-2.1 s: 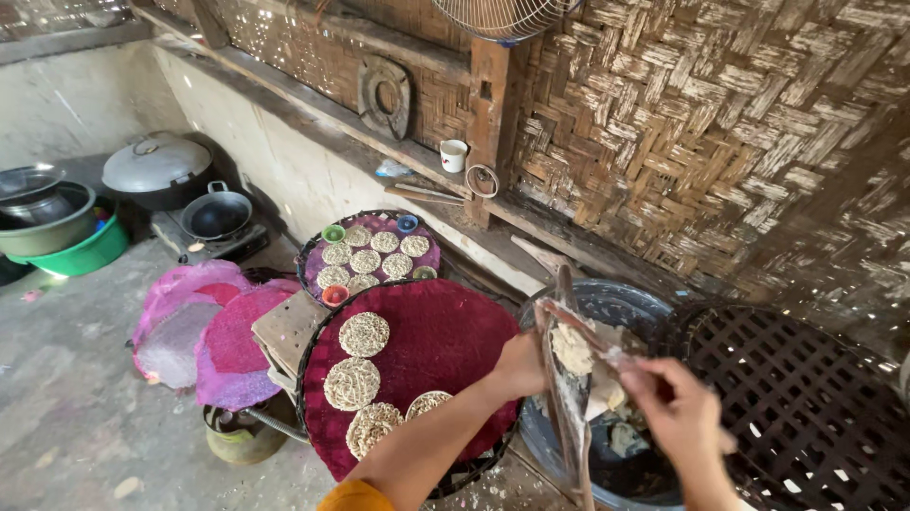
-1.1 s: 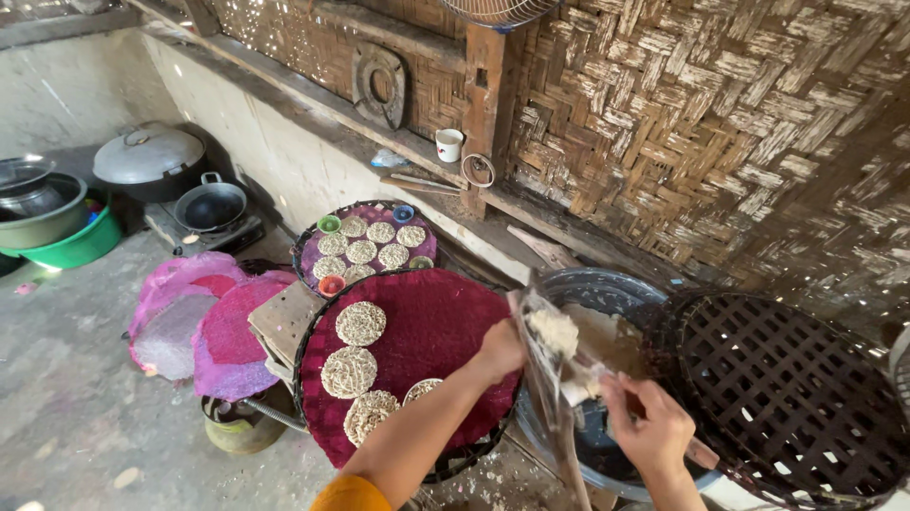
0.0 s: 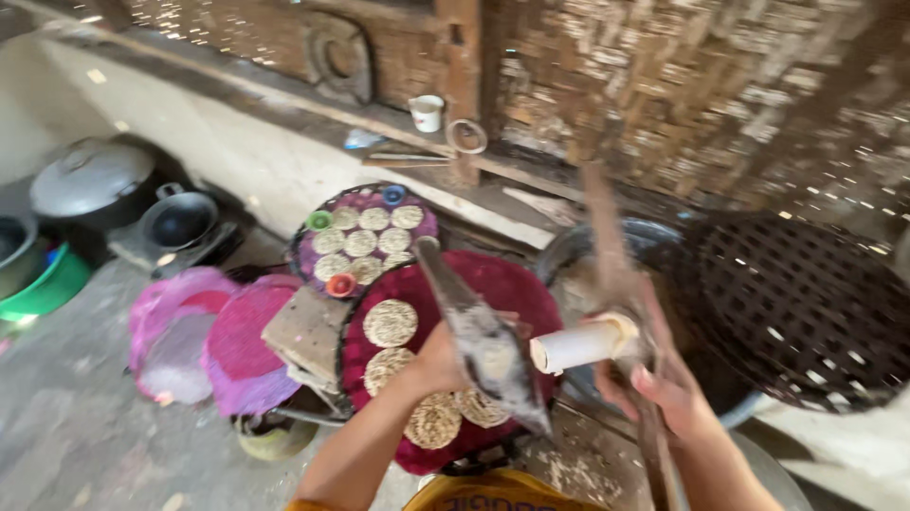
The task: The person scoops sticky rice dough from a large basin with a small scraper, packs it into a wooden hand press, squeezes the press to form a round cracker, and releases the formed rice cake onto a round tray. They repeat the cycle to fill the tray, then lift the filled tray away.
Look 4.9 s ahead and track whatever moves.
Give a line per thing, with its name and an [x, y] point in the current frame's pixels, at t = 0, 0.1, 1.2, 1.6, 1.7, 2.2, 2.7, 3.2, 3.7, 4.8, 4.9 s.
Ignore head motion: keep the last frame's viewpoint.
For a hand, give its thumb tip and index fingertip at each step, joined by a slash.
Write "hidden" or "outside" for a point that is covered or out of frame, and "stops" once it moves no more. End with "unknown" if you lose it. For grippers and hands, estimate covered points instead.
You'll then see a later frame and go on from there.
wooden press half with metal cylinder: [492, 355] [499, 349] [535, 416] [546, 383] [543, 386] [550, 402] [544, 402] [507, 337] [376, 424] [380, 432] [395, 427]
wooden press half with white plunger: [628, 338] [610, 326] [614, 355] [595, 355] [582, 360] [587, 380] [582, 386] [546, 326] [315, 403] [318, 408] [338, 394]
white ring mold: [483, 402] [483, 402] [483, 402] [483, 402] [483, 402] [483, 402] [483, 402] [483, 402] [501, 408] [466, 366] [464, 365]
left hand: [502, 387]/[515, 323] [514, 373]/[523, 331] [472, 343]/[475, 210] [464, 254]/[492, 247] [449, 257]/[479, 256] [456, 271]/[477, 282] [456, 270]/[477, 275] [519, 361]/[514, 327] [361, 367]/[358, 345] [354, 375]/[345, 351] [369, 372]/[356, 347]
right hand: [639, 375]/[614, 305] [596, 390]/[629, 289] [685, 450]/[589, 437] [660, 405]/[606, 416] [642, 407]/[597, 417] [638, 429]/[624, 436] [642, 446]/[623, 446] [604, 398]/[573, 387] [530, 395]/[542, 394] [490, 348]/[505, 348] [488, 349]/[500, 344]

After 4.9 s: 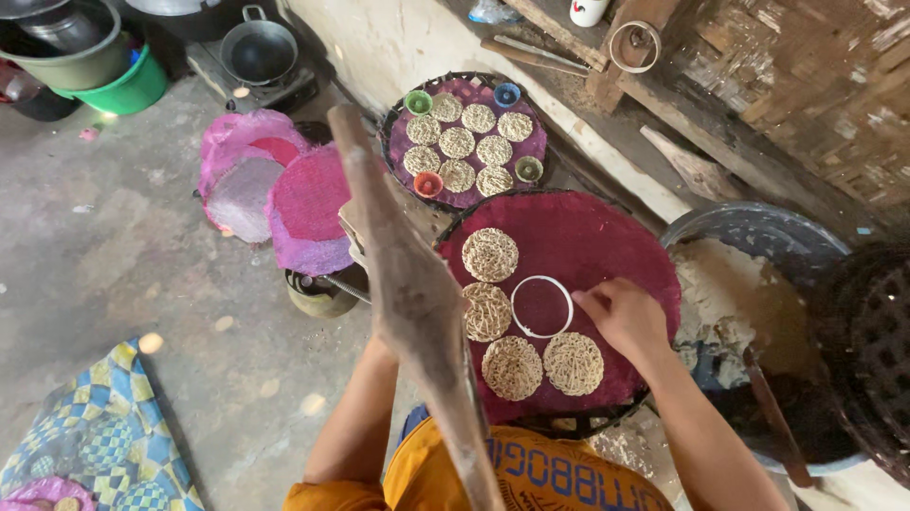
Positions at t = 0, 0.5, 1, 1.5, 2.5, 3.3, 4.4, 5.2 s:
wooden press half with metal cylinder: [464, 348] [565, 288] [595, 292] [562, 281] [570, 289] hidden [451, 327] [449, 344]
wooden press half with white plunger: [415, 298] [638, 276] [645, 277] [601, 266] [605, 285] [466, 272] [406, 297] [401, 296]
white ring mold: [542, 307] [545, 304] [545, 304] [545, 304] [545, 304] [540, 303] [551, 294] [623, 329]
left hand: [451, 288]/[441, 256] [502, 178]/[564, 144] [510, 137]/[561, 137] [475, 129]/[514, 139] [492, 146]/[526, 162] [492, 264]/[490, 245] [438, 268]/[443, 244] [445, 287]/[447, 259]
right hand: [574, 300]/[584, 297] [682, 361]/[600, 339] [693, 308]/[640, 339] [643, 305]/[620, 334] [632, 326]/[628, 339] [575, 285]/[582, 286] [582, 286]/[592, 292] [652, 318]/[665, 326]

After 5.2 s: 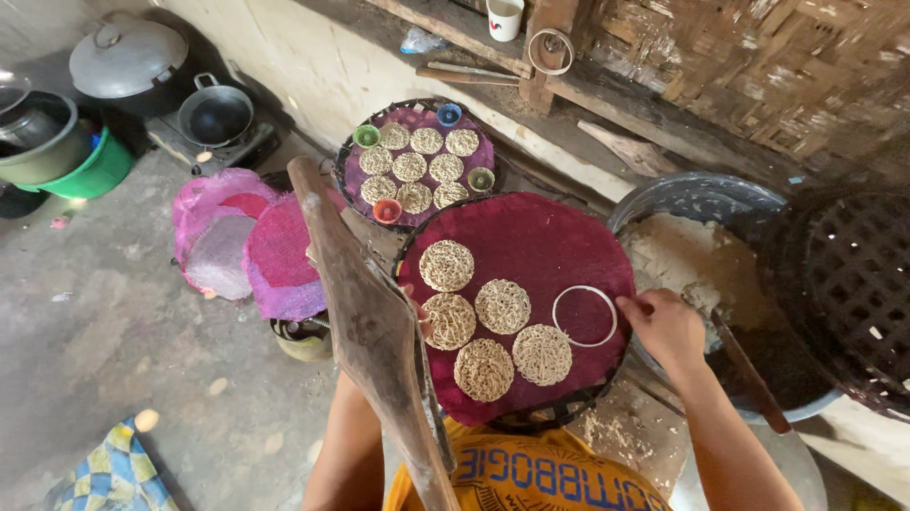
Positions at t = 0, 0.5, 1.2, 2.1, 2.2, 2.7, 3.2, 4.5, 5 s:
wooden press half with metal cylinder: [425, 362] [434, 366] [458, 296] [554, 356] [542, 357] [543, 325] [527, 347] hidden hidden
wooden press half with white plunger: [370, 324] [382, 323] [506, 305] [584, 340] [571, 339] [578, 321] [558, 336] [430, 330] [436, 328]
white ring mold: [584, 315] [525, 369] stops
left hand: [410, 307]/[410, 280] [424, 314]/[422, 284] [503, 318]/[489, 283] [438, 240]/[470, 235] [425, 239]/[457, 235] [442, 222]/[475, 224] [415, 226]/[467, 220] [458, 350]/[434, 294] [462, 347]/[445, 298]
right hand: [622, 301]/[638, 307] [630, 310]/[626, 327] [609, 377]/[577, 384] [634, 351]/[644, 395] [617, 352]/[628, 390] [628, 343]/[635, 360] [612, 379]/[611, 389] [526, 397]/[503, 336] [526, 410]/[500, 346]

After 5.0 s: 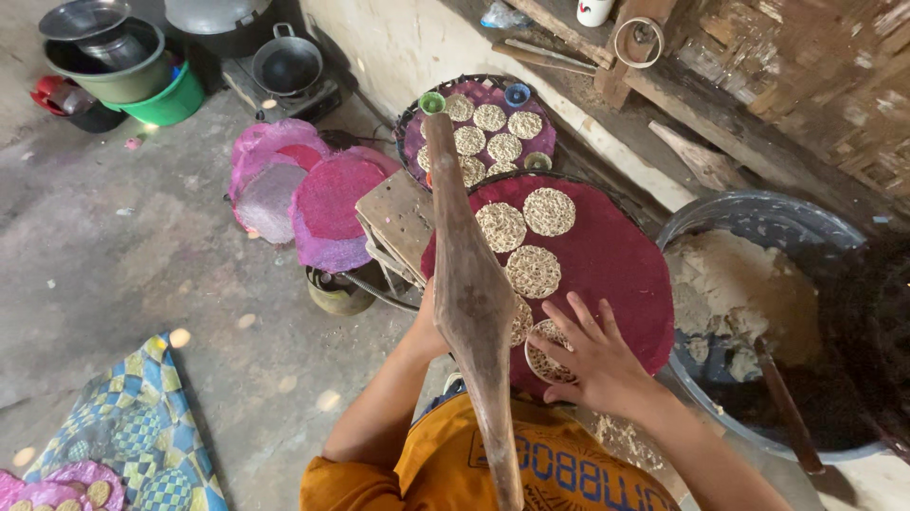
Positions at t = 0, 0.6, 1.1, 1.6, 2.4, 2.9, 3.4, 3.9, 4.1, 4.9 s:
wooden press half with metal cylinder: hidden [543, 291] [710, 347] [654, 317] [538, 288] [529, 312] [543, 315] [695, 315] [721, 318] [710, 278]
wooden press half with white plunger: [472, 298] [577, 285] [811, 373] outside [652, 323] [642, 345] [640, 355] [693, 369] [708, 373] [705, 348]
wooden-handled scraper: [786, 405] [786, 405] [786, 405] [786, 405] [800, 361] [757, 359] [740, 368] outside outside outside
scoop of sticky rice dough: hidden hidden hidden hidden hidden hidden hidden [818, 301] [802, 316] [734, 264]
left hand: [494, 322]/[487, 271] [563, 309]/[552, 267] [649, 346]/[664, 329] [674, 331]/[716, 288] [572, 294]/[591, 252] [562, 321]/[577, 281] [574, 334]/[586, 295] [702, 321]/[713, 286] [725, 325]/[746, 294] [725, 278]/[730, 246]
right hand: [544, 398]/[529, 332] [621, 314]/[625, 248] [786, 352]/[812, 326] outside [777, 363]/[765, 339] [703, 331]/[700, 314] [706, 384]/[710, 385] outside outside outside

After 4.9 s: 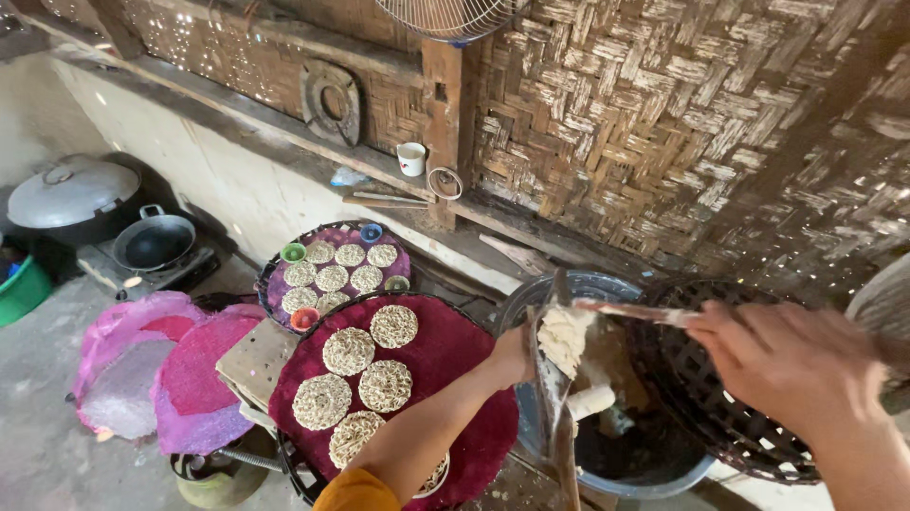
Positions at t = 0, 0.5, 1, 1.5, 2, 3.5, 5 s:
wooden press half with metal cylinder: [552, 355] [558, 379] [551, 367] [551, 364] [524, 352] [557, 378] [558, 355]
wooden press half with white plunger: [569, 419] [565, 439] [565, 425] [563, 434] [546, 423] [556, 440] [571, 420]
wooden-handled scraper: [668, 315] [703, 351] [684, 351] [698, 350] [675, 348] [688, 331] [640, 404]
scoop of sticky rice dough: [563, 338] [575, 366] [567, 347] [567, 345] [543, 328] [571, 349] [586, 340]
left hand: [560, 351]/[557, 324] [564, 367]/[564, 342] [553, 359]/[548, 340] [556, 352]/[552, 338] [552, 359]/[557, 325] [559, 364]/[560, 344] [572, 338]/[570, 321]
right hand: [694, 328]/[716, 325] [618, 368]/[622, 348] [670, 360]/[682, 341] [621, 362]/[623, 352] [659, 351]/[675, 336] [607, 359]/[617, 352] [628, 394]/[638, 388]

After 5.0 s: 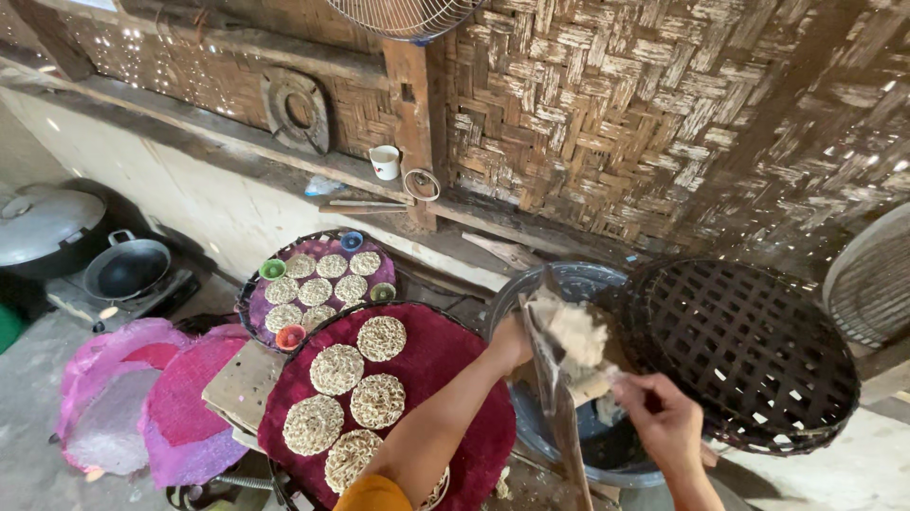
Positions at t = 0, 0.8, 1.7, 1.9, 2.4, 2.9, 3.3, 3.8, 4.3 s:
wooden press half with metal cylinder: [549, 348] [547, 333] [132, 507] outside [149, 493] [190, 444] [377, 395] [423, 418] [445, 416]
wooden press half with white plunger: [567, 412] [560, 412] [315, 481] [315, 488] [335, 484] [367, 459] [516, 486] [490, 391] [475, 388]
wooden-handled scraper: [633, 390] [661, 358] [631, 427] stops
scoop of sticky rice dough: [574, 331] [548, 327] [119, 507] outside [139, 493] [183, 442] [373, 399] hidden hidden
left hand: [561, 330]/[558, 313] [553, 336]/[551, 321] [196, 506]/[185, 478] outside/[183, 487] [219, 497]/[206, 466] [266, 450]/[247, 428] [397, 414]/[401, 334] [430, 433]/[428, 399] [456, 436]/[450, 398]
right hand: [620, 380]/[630, 373] [651, 360]/[665, 357] [492, 474]/[502, 463] [488, 478]/[500, 460] [495, 487]/[498, 472] [596, 474]/[591, 453] [557, 488]/[488, 479] [486, 465]/[497, 360] [494, 462]/[490, 385]

